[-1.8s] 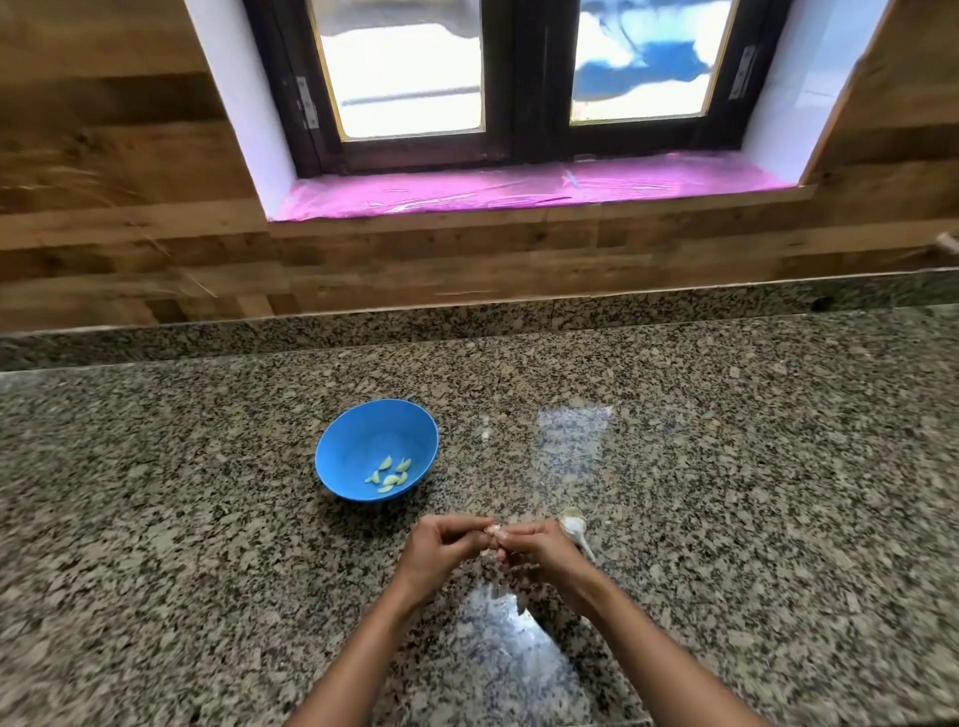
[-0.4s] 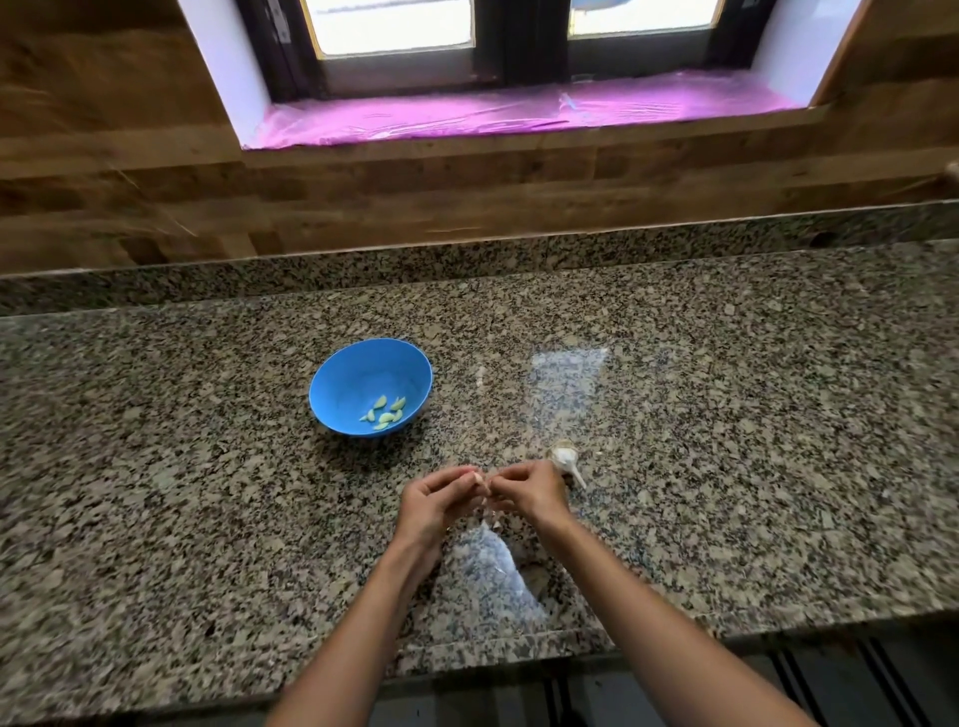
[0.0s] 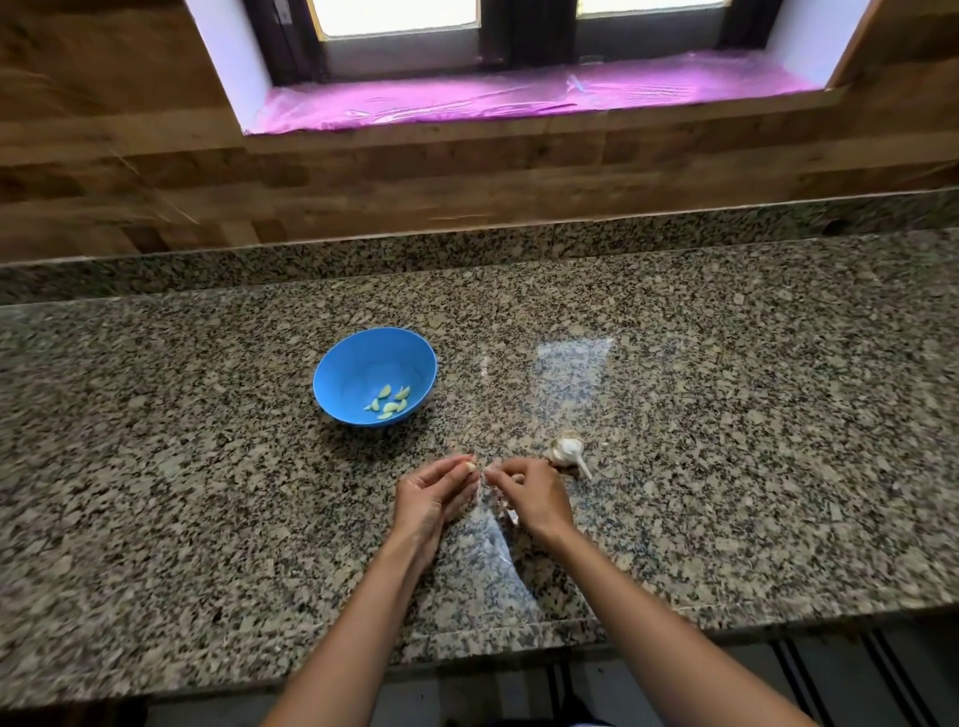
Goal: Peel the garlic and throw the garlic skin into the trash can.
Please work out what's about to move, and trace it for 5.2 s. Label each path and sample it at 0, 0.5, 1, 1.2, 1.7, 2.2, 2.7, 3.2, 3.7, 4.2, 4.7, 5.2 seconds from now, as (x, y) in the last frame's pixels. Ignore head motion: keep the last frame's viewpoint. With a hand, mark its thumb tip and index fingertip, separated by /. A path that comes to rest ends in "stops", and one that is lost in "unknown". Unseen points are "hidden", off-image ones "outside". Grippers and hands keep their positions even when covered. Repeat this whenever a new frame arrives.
garlic clove: (470, 466) (480, 470) (479, 467) (481, 468) (482, 466) (470, 464) (400, 476) (400, 476) (400, 476) hidden hidden hidden
bits of garlic skin: hidden hidden hidden hidden hidden (495, 466) (549, 491) (537, 531) (462, 566) outside outside outside
left hand: (469, 472)/(468, 459) (476, 476)/(478, 461) (477, 470)/(476, 458) (479, 472)/(478, 459) (484, 469)/(479, 458) (470, 468)/(464, 448) (464, 510)/(450, 469) (462, 614)/(496, 601) (366, 583)/(375, 574) outside unknown
right hand: (486, 468)/(488, 482) (481, 471)/(483, 458) (476, 467)/(475, 472) (474, 468)/(473, 475) (475, 466)/(473, 474) (497, 466)/(487, 474) (551, 464)/(542, 483) (544, 487)/(534, 516) (453, 552)/(453, 554) outside outside outside

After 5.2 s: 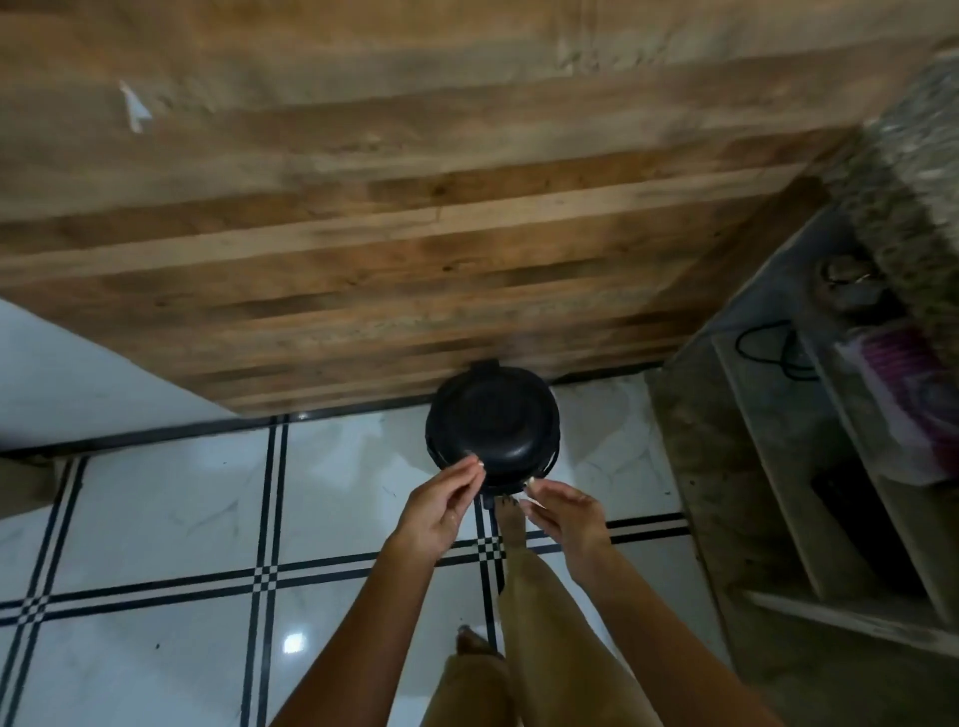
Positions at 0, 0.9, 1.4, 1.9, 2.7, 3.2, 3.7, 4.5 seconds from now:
left hand: (475, 470)/(479, 457) (499, 405)/(502, 396) outside outside outside outside outside outside
right hand: (533, 495)/(532, 484) (529, 403)/(523, 408) outside unknown

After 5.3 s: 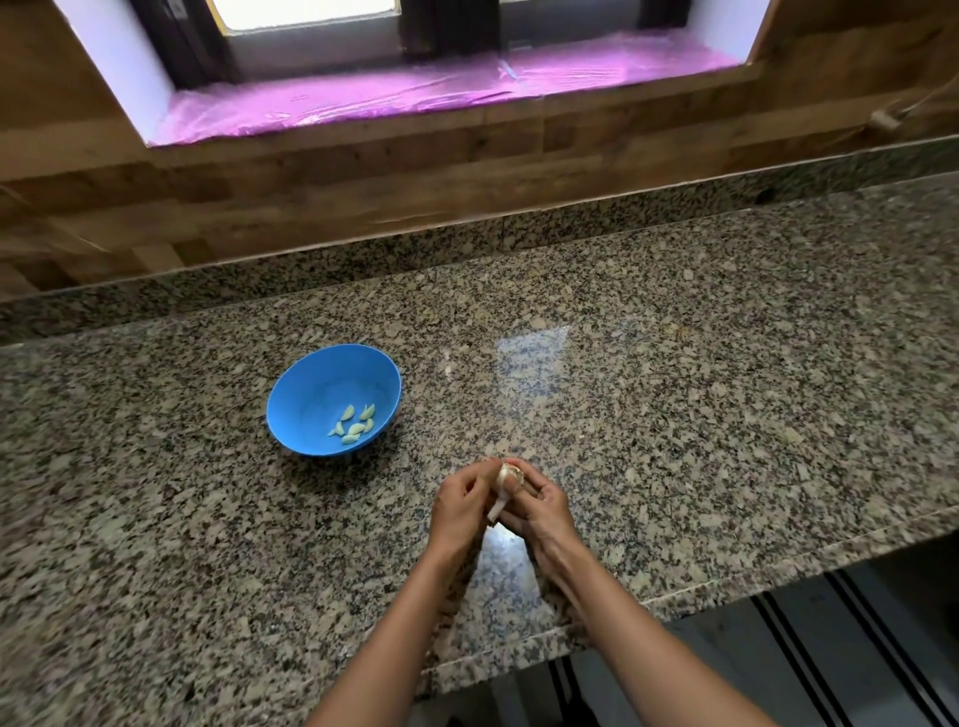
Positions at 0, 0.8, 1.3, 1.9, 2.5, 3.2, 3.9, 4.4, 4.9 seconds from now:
garlic bulb: (508, 480) (510, 486) (583, 461) (573, 458) (589, 452) stops
garlic clove: hidden (465, 470) (467, 495) (468, 497) (478, 497) (480, 489) (470, 497) (469, 490) (462, 492)
left hand: (499, 462)/(511, 469) (465, 460)/(476, 470) (465, 495)/(466, 487) (466, 500)/(467, 494) (472, 501)/(473, 490) (470, 484)/(459, 472) (472, 496)/(461, 481) (462, 481)/(454, 477) (449, 504)/(464, 483)
right hand: (496, 477)/(497, 460) (508, 483)/(507, 462) (573, 469)/(578, 420) (565, 466)/(572, 416) (481, 491)/(465, 477) (481, 487)/(479, 479) (531, 485)/(520, 466) (469, 489)/(468, 495) (480, 488)/(479, 495)

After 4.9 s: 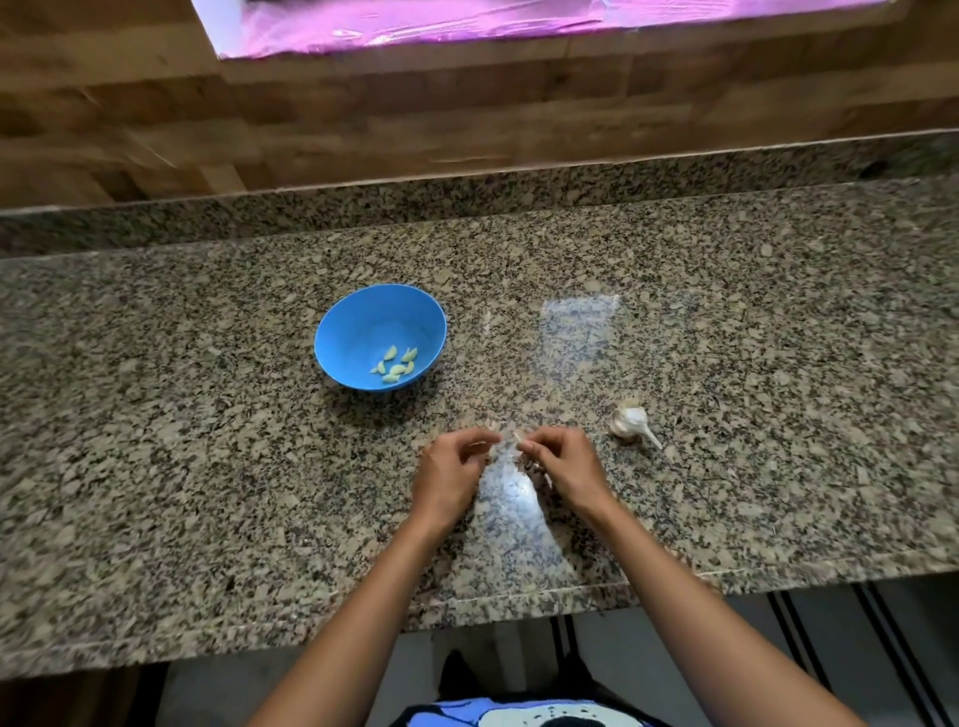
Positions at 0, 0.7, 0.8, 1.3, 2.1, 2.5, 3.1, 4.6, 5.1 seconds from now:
garlic clove: (496, 445) (517, 445) (514, 447) hidden hidden hidden hidden hidden hidden
bits of garlic skin: (518, 438) (508, 444) (507, 445) (499, 449) hidden hidden (590, 491) outside outside
left hand: (482, 455)/(499, 437) (522, 447)/(527, 431) (516, 451)/(517, 439) (509, 445)/(482, 407) (498, 485)/(510, 484) (535, 494)/(553, 463) (540, 520)/(522, 455) outside outside
right hand: (515, 443)/(513, 450) (512, 446)/(506, 445) (509, 447)/(503, 447) (599, 462)/(595, 428) (552, 444)/(533, 446) (531, 458)/(511, 449) (589, 465)/(582, 461) outside outside

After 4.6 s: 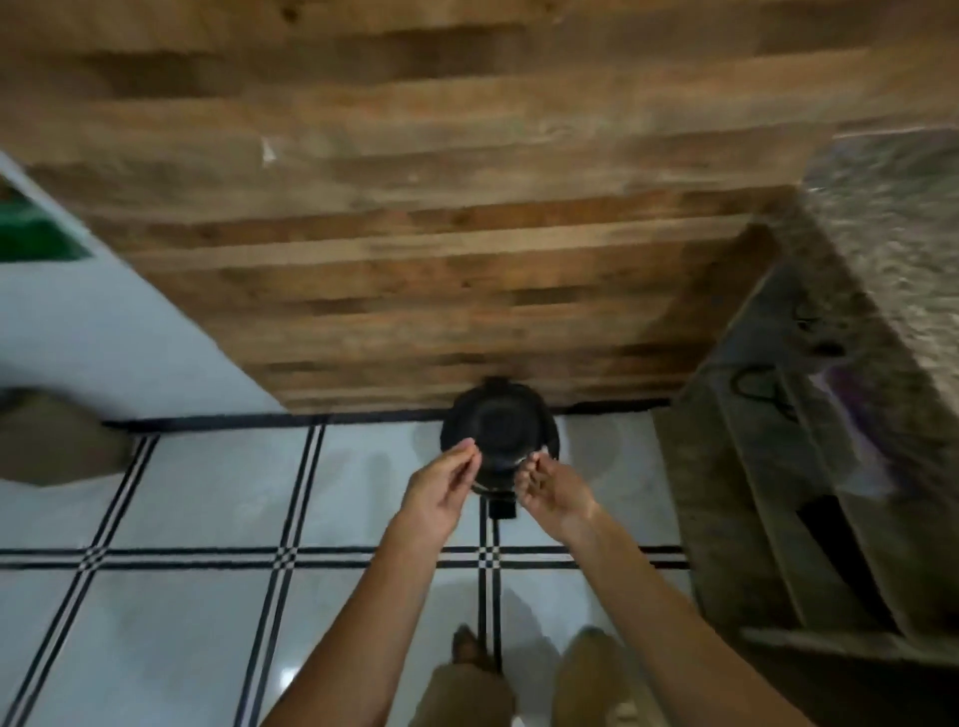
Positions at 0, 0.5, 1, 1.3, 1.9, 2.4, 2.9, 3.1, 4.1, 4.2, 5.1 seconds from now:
left hand: (477, 450)/(479, 443) (455, 415)/(459, 412) (481, 432)/(482, 427) (481, 418)/(484, 415) (691, 440)/(705, 441) outside outside outside outside outside outside
right hand: (535, 455)/(529, 457) (520, 444)/(515, 443) (526, 411)/(510, 429) (520, 405)/(510, 409) (793, 504)/(768, 496) outside unknown

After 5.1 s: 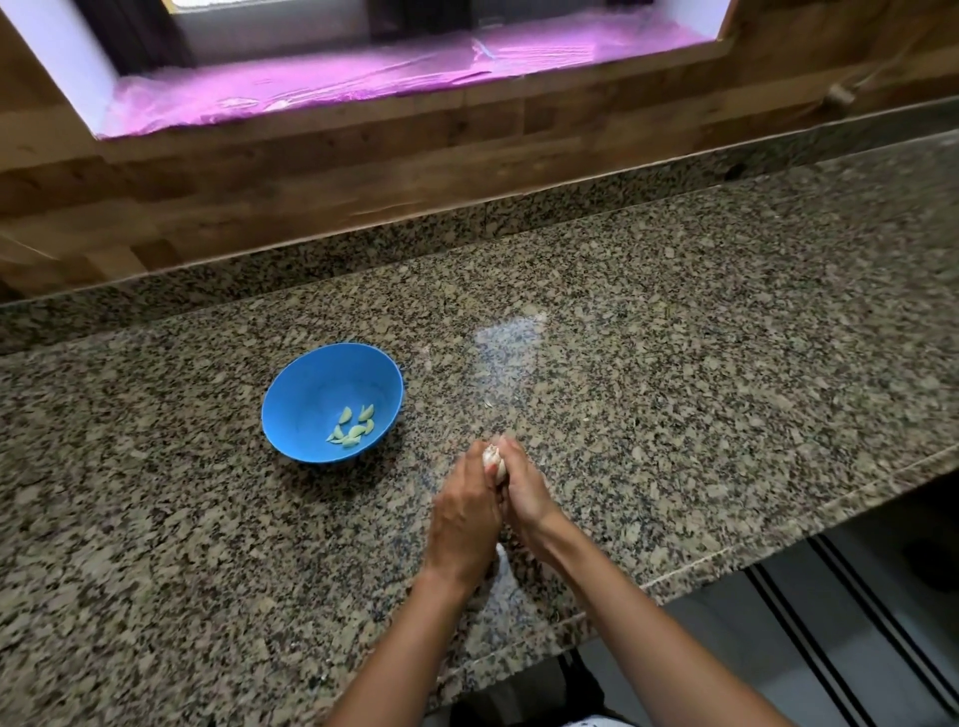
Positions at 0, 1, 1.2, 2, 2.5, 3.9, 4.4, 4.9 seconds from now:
garlic bulb: (493, 459) (517, 446) (523, 446) (521, 460) (524, 462) (592, 426) stops
garlic clove: hidden hidden hidden hidden hidden (522, 446) (557, 457) (559, 456)
left hand: (497, 463)/(479, 442) (521, 452)/(512, 427) (525, 453)/(514, 444) (507, 460)/(502, 447) (528, 460)/(515, 460) (517, 455)/(516, 442) (533, 445)/(534, 440) (540, 433)/(541, 435)
right hand: (498, 434)/(478, 463) (523, 432)/(509, 435) (520, 440)/(510, 430) (513, 445)/(499, 441) (515, 458)/(504, 449) (520, 454)/(518, 439) (546, 466)/(545, 472) (556, 467)/(556, 464)

